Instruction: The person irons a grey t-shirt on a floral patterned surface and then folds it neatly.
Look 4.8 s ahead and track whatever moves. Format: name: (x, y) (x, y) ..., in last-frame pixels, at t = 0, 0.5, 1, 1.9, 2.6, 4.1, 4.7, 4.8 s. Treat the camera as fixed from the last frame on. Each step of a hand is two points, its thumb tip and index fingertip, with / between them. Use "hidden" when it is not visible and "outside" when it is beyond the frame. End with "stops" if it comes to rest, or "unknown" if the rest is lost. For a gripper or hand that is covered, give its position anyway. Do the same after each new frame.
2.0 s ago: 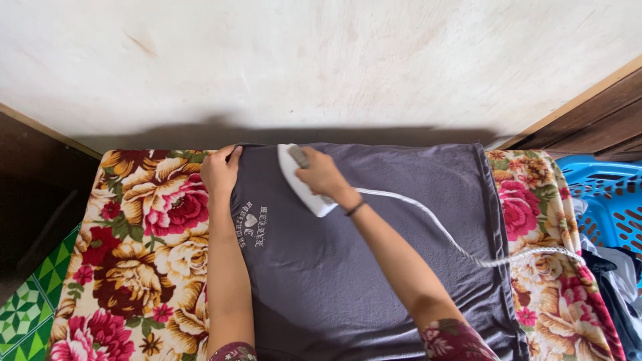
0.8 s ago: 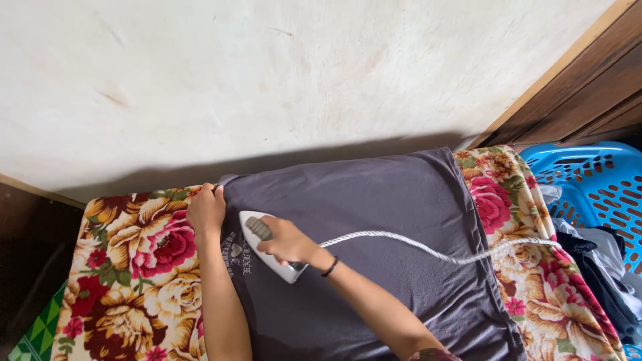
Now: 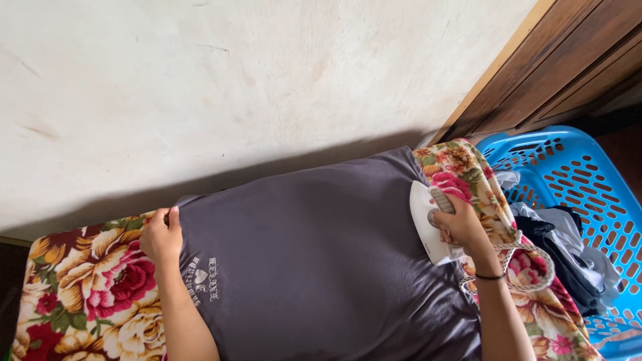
white corded iron: (433, 223) (428, 181) (450, 222) (482, 174) (481, 172) (474, 176) stops
grey t-shirt: (316, 266) (316, 266) (316, 266) (316, 266) (320, 268) (319, 327) (332, 317) (333, 318)
left hand: (175, 211)/(172, 215) (178, 208)/(174, 211) (177, 209)/(173, 212) (174, 214)/(169, 219) (178, 219)/(170, 226) (146, 328)/(136, 325) (210, 234)/(201, 228) (221, 228)/(201, 221)
right hand: (437, 218)/(432, 204) (425, 173)/(425, 164) (454, 222)/(451, 211) (486, 179)/(497, 160) (462, 188)/(489, 183) (460, 269)/(467, 267) (446, 242)/(451, 237) (437, 243)/(447, 230)

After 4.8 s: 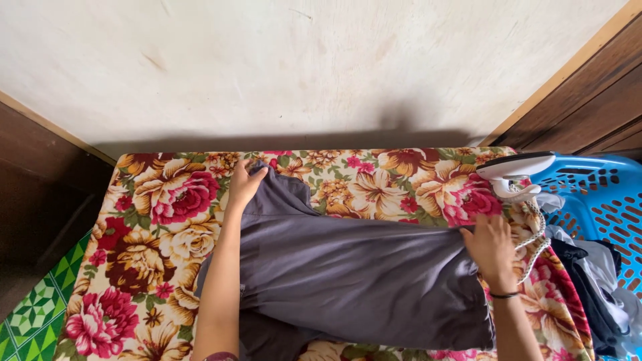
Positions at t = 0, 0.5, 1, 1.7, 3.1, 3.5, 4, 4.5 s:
white corded iron: (515, 175) (515, 175) (515, 175) (509, 159) (305, 180) (288, 178) (278, 203) (269, 209)
grey t-shirt: (346, 276) (342, 276) (348, 274) (342, 271) (334, 270) stops
left hand: (268, 170)/(253, 162) (265, 154)/(267, 147) (276, 151)/(270, 145) (258, 189)/(247, 188) (244, 186)/(242, 197) (244, 184)/(243, 194) (240, 187)/(236, 189) (227, 185)/(228, 192)
right hand: (461, 233)/(474, 223) (300, 189)/(303, 185) (323, 167)/(334, 158) (505, 174)/(512, 176) (298, 175)/(289, 160) (279, 171)/(267, 160) (270, 204)/(256, 192) (262, 211)/(245, 200)

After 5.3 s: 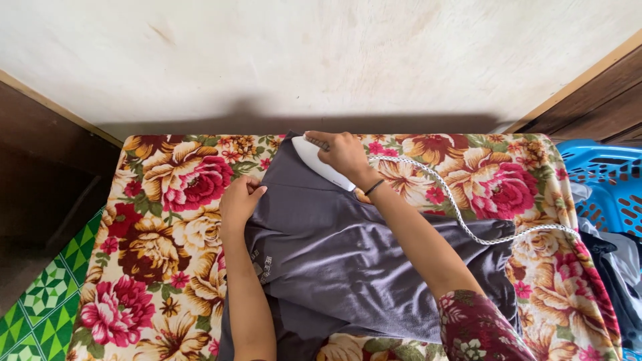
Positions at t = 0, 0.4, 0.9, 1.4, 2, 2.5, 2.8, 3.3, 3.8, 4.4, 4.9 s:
white corded iron: (326, 162) (434, 171) (591, 151) (571, 171) (580, 172) stops
grey t-shirt: (361, 273) (361, 273) (361, 273) (365, 259) (365, 252) (367, 219) (367, 219) (366, 224) (364, 189) (361, 180) (360, 181)
left hand: (265, 191)/(256, 189) (272, 178)/(260, 179) (278, 176)/(266, 179) (282, 176)/(268, 175) (278, 167)/(273, 158) (264, 206)/(273, 190) (241, 299)/(265, 278) (241, 322)/(267, 300) (206, 172)/(219, 185) (230, 175)/(232, 176) (238, 214)/(236, 209)
right hand: (323, 154)/(308, 136) (434, 162)/(438, 145) (582, 177)/(606, 167) (557, 191)/(595, 177) (468, 206)/(458, 201) (466, 238)/(467, 230) (478, 327)/(482, 300) (538, 295)/(536, 293) (573, 183)/(560, 183) (501, 185)/(510, 151) (465, 200)/(479, 202)

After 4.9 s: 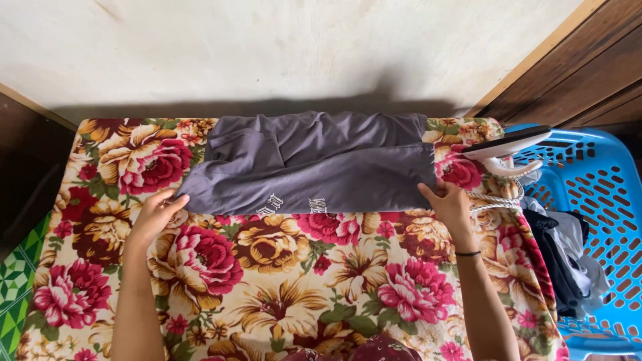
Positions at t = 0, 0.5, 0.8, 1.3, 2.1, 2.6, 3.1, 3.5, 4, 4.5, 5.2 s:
grey t-shirt: (319, 170) (319, 167) (327, 105) (328, 71) (318, 184) (318, 189) (324, 189) (321, 190) (319, 190) (320, 193) (315, 196)
left hand: (187, 201)/(187, 197) (173, 170)/(172, 174) (106, 66)/(107, 76) outside/(81, 13) (173, 260)/(171, 257) (185, 256)/(178, 252) (187, 225)/(172, 248) (212, 204)/(198, 206) (210, 189)/(199, 179) (210, 180)/(203, 175) (207, 140)/(192, 145)
right hand: (416, 188)/(430, 191) (455, 163)/(449, 163) (560, 102)/(534, 93) (552, 32)/(542, 32) (461, 248)/(456, 243) (455, 248)/(463, 257) (463, 228)/(470, 239) (463, 219)/(466, 191) (522, 255)/(505, 231) (289, 200)/(291, 192) (404, 128)/(424, 131)

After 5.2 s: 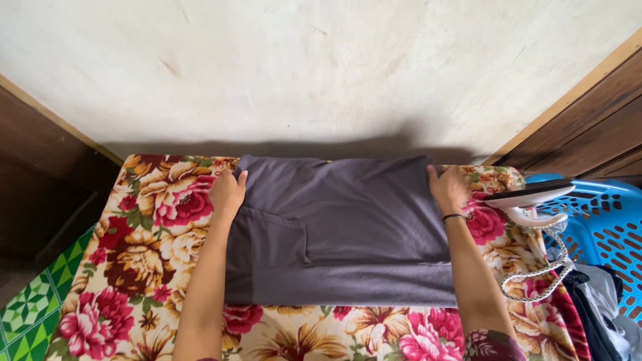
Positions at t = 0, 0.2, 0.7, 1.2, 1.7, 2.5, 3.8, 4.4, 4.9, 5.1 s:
grey t-shirt: (339, 231) (338, 232) (350, 239) (353, 223) (343, 233) (346, 248) (350, 250) (348, 250) (344, 248) (342, 245)
left hand: (245, 173)/(230, 177) (231, 168)/(224, 170) (259, 155)/(242, 160) (265, 117)/(254, 128) (233, 174)/(228, 138) (212, 263)/(228, 250) (234, 200)/(221, 207) (231, 190)/(227, 196) (228, 185)/(220, 189) (224, 173)/(213, 181)
right hand: (429, 169)/(448, 173) (443, 167)/(453, 174) (427, 162)/(440, 164) (436, 150)/(442, 150) (465, 192)/(464, 186) (463, 231)/(452, 222) (311, 275)/(306, 275) (432, 199)/(438, 197) (439, 186)/(447, 191) (441, 180)/(453, 189)

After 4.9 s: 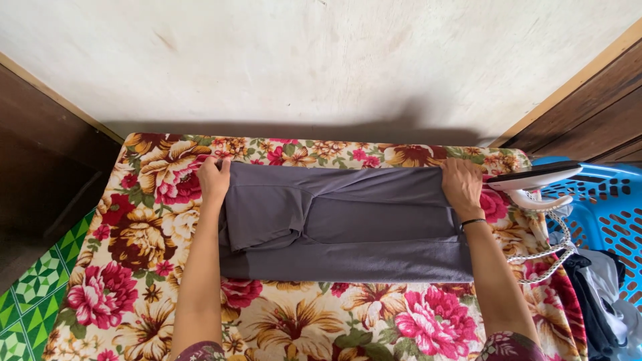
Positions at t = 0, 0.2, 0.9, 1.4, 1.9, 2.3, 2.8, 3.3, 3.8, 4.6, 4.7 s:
grey t-shirt: (343, 223) (340, 220) (344, 222) (344, 222) (339, 220) (339, 224) (339, 224) (339, 224) (336, 226) (312, 223) (304, 225)
left hand: (227, 159)/(220, 163) (223, 147)/(213, 155) (233, 150)/(227, 150) (249, 220)/(238, 204) (222, 243)/(210, 242) (207, 233)/(199, 246) (408, 217)/(412, 209) (453, 215)/(454, 201) (457, 185)/(472, 181) (378, 165)/(377, 166) (345, 174)/(345, 172)
right hand: (440, 162)/(448, 167) (442, 155)/(454, 164) (438, 162)/(451, 159) (454, 208)/(447, 206) (438, 231)/(439, 214) (447, 257)/(452, 236) (467, 255)/(483, 253) (470, 252)/(485, 252) (467, 257)/(487, 259) (376, 285)/(375, 266) (354, 284)/(350, 272)

